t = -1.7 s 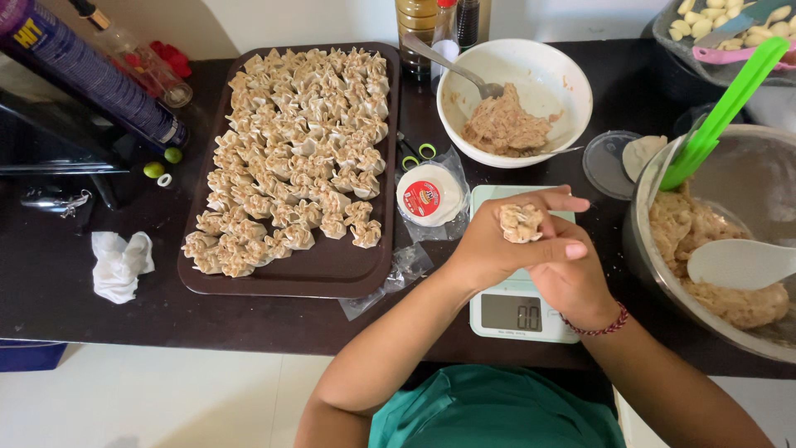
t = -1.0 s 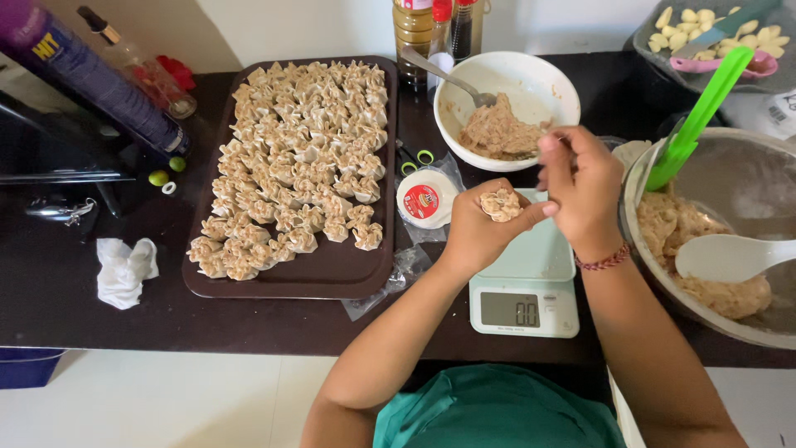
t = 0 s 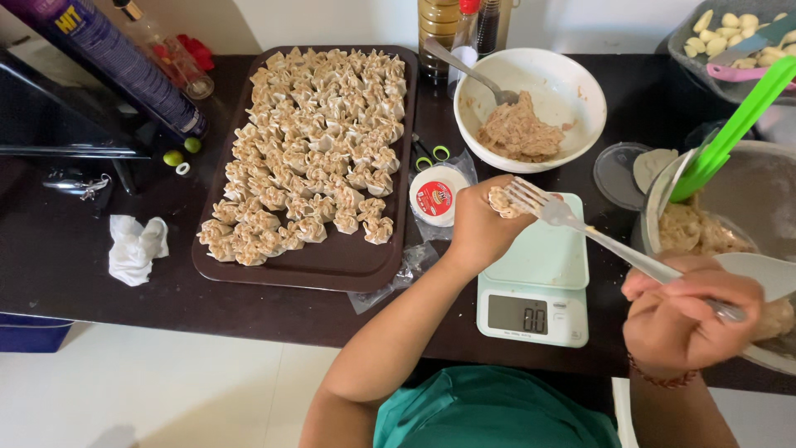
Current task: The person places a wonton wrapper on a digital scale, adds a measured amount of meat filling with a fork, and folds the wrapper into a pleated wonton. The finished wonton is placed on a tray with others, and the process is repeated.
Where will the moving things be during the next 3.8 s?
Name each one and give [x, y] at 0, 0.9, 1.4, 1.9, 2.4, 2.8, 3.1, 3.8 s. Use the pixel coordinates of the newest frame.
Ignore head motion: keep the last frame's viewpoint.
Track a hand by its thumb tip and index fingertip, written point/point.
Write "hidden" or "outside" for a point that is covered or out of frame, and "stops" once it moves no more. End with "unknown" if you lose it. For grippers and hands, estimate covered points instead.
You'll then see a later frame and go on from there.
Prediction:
pleated wonton: [504, 200] [517, 209] [512, 205] [512, 218] [517, 241] [511, 218] [508, 209] [478, 182]
metal fork: [616, 248] [624, 263] [635, 256] [637, 251] [632, 246] [646, 249] [633, 258] [569, 155]
left hand: [542, 208]/[532, 206] [554, 207]/[532, 208] [551, 207]/[533, 204] [558, 258]/[565, 225] [553, 290]/[565, 273] [563, 246]/[563, 229] [554, 223]/[556, 205] [529, 171]/[523, 174]
right hand: [707, 296]/[685, 284] [699, 283]/[680, 321] [715, 283]/[712, 289] [754, 254]/[751, 285] [772, 261]/[745, 261] outside/[742, 304] [729, 312]/[702, 314] [590, 151]/[589, 164]

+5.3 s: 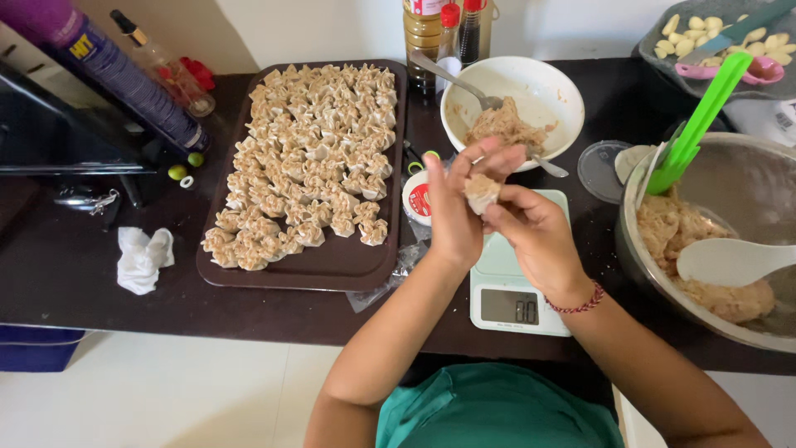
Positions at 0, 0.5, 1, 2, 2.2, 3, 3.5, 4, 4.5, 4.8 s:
pleated wonton: [480, 192] [434, 234] [362, 250] [301, 260] [296, 258] stops
wrapper pack with red label: [423, 198] [423, 198] [423, 198] [423, 198] [423, 198] [423, 198] [423, 198] [440, 201] [436, 195] [437, 195]
left hand: [425, 158]/[498, 140] [353, 206]/[426, 182] [273, 256]/[334, 211] [211, 324]/[245, 289] [217, 315]/[250, 288] [221, 318]/[235, 290] [393, 197]/[406, 185] [421, 170]/[438, 197] [439, 220]/[435, 213] [435, 217]/[439, 216]
right hand: [488, 208]/[485, 194] [418, 264]/[405, 220] [346, 279]/[329, 246] [299, 278]/[266, 254] [300, 274]/[264, 250] [303, 275]/[297, 255] [454, 193]/[435, 155] [459, 198]/[447, 192] [456, 205]/[458, 210] [454, 209]/[464, 209]

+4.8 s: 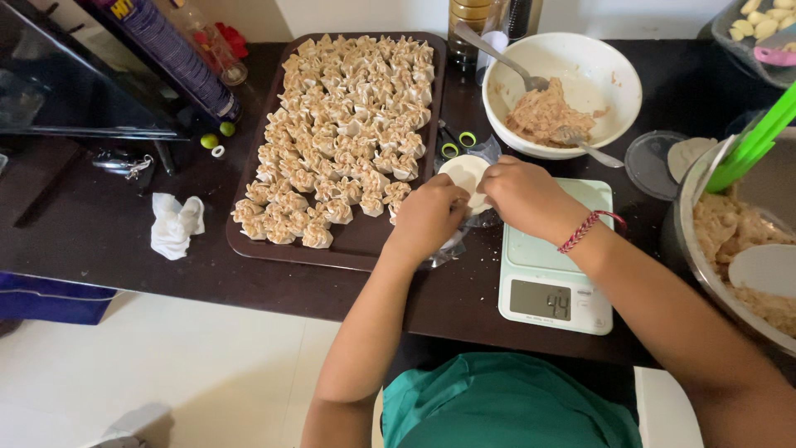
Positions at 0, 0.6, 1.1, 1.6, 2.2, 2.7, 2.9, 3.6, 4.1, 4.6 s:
round wonton wrapper: hidden hidden hidden hidden [474, 148] [477, 145] [478, 145] [466, 171] [463, 169] [457, 163]
left hand: [462, 207]/[467, 205] [457, 202]/[465, 199] [458, 206]/[464, 200] [462, 212]/[448, 208] [468, 173]/[471, 151] [467, 170]/[465, 144] [469, 172]/[466, 146] [448, 161]/[459, 151] [449, 164]/[453, 153] [434, 160]/[438, 147]
right hand: [484, 199]/[493, 200] [482, 197]/[486, 194] [475, 200]/[484, 200] [468, 199]/[476, 204] [475, 162]/[468, 159] [474, 158]/[468, 156] [477, 159]/[469, 156] [476, 163]/[468, 163] [485, 161]/[480, 165] [508, 147]/[503, 148]

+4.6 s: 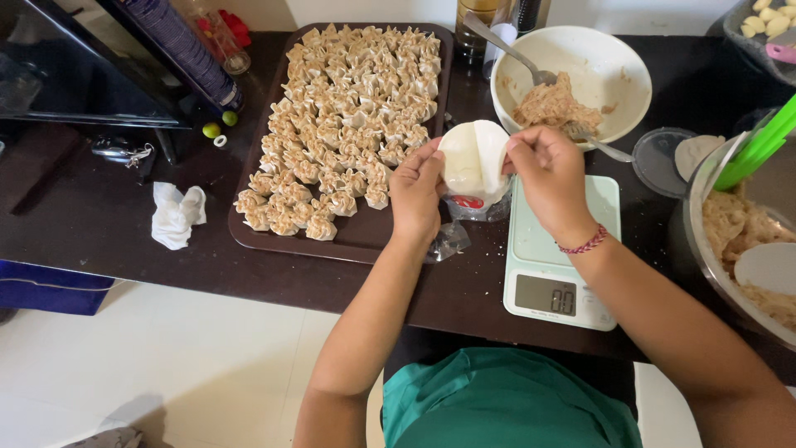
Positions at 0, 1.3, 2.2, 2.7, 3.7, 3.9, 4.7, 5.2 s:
metal fork: [599, 144] [599, 144] [599, 144] [599, 144] [645, 112] [640, 82] [615, 114] [627, 123]
round wonton wrapper: [460, 158] hidden [474, 154] [468, 149] [525, 106] [510, 128] [507, 140] [511, 141]
round wonton wrapper: [494, 156] [534, 148] hidden hidden hidden hidden hidden hidden
wrapper pack with red label: [474, 194] [474, 194] [480, 185] [468, 186] [516, 138] stops
left hand: [437, 154]/[441, 141] [463, 177]/[473, 136] [446, 163]/[455, 146] [440, 158]/[451, 142] [487, 106]/[499, 99] [477, 122]/[484, 116] [470, 134]/[482, 130] [475, 135]/[489, 131]
right hand: [513, 142]/[508, 143] [568, 125]/[565, 128] [507, 187]/[497, 155] [482, 207]/[477, 175] [660, 115]/[642, 108] [637, 92]/[622, 83] [635, 102]/[606, 115] [648, 119]/[634, 125]

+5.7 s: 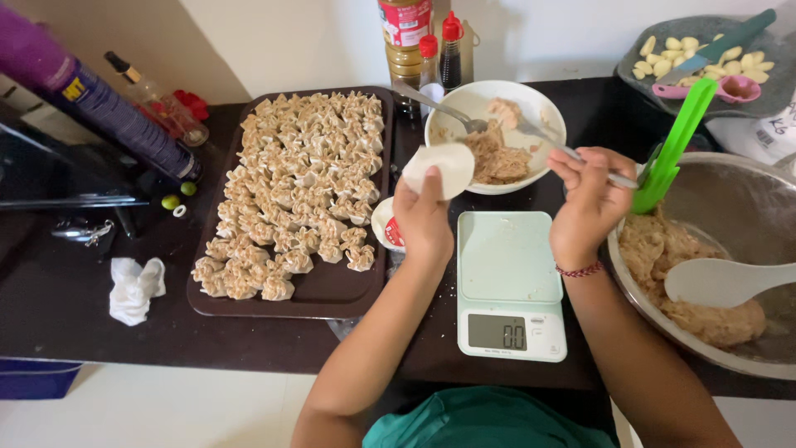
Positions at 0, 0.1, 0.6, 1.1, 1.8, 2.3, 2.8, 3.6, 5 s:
metal fork: [566, 149] [575, 151] [546, 168] [494, 187] [516, 195] [543, 160] [538, 172] [540, 181] [586, 181]
round wonton wrapper: [440, 171] [451, 163] [468, 161] [448, 154] [430, 151] [436, 154] [444, 158] [453, 163] [516, 277]
left hand: [430, 168]/[423, 158] [442, 165]/[431, 152] [437, 156]/[448, 147] [417, 153]/[435, 145] [401, 155]/[414, 144] [403, 157]/[415, 148] [411, 158]/[420, 150] [423, 163]/[433, 153] [524, 219]/[525, 229]
right hand: [599, 158]/[590, 157] [616, 162]/[600, 163] [584, 177]/[562, 174] [503, 201]/[496, 208] [533, 233]/[527, 220] [563, 168]/[550, 165] [562, 164]/[545, 174] [577, 190]/[570, 182] [616, 212]/[602, 195]

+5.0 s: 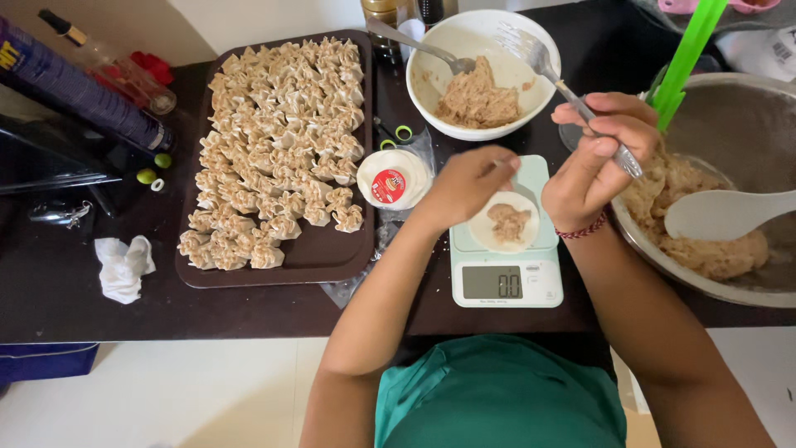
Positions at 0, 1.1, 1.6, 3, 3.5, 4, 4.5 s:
metal fork: [580, 107] [558, 139] [576, 144] [530, 172] [529, 169] [555, 167] [538, 162]
round wonton wrapper: [505, 223] [505, 223] [517, 204] [455, 119] [456, 121] [434, 118] [449, 125]
left hand: [514, 159]/[517, 171] [491, 191]/[484, 188] [503, 179]/[504, 183] [421, 129]/[437, 114] [420, 128]/[439, 114] [404, 126]/[421, 109] [414, 123]/[435, 116]
right hand: [611, 138]/[597, 120] [603, 163]/[591, 152] [627, 166]/[610, 157] [549, 187]/[549, 180] [554, 189]/[545, 178] [596, 179]/[591, 168] [571, 175]/[567, 170]

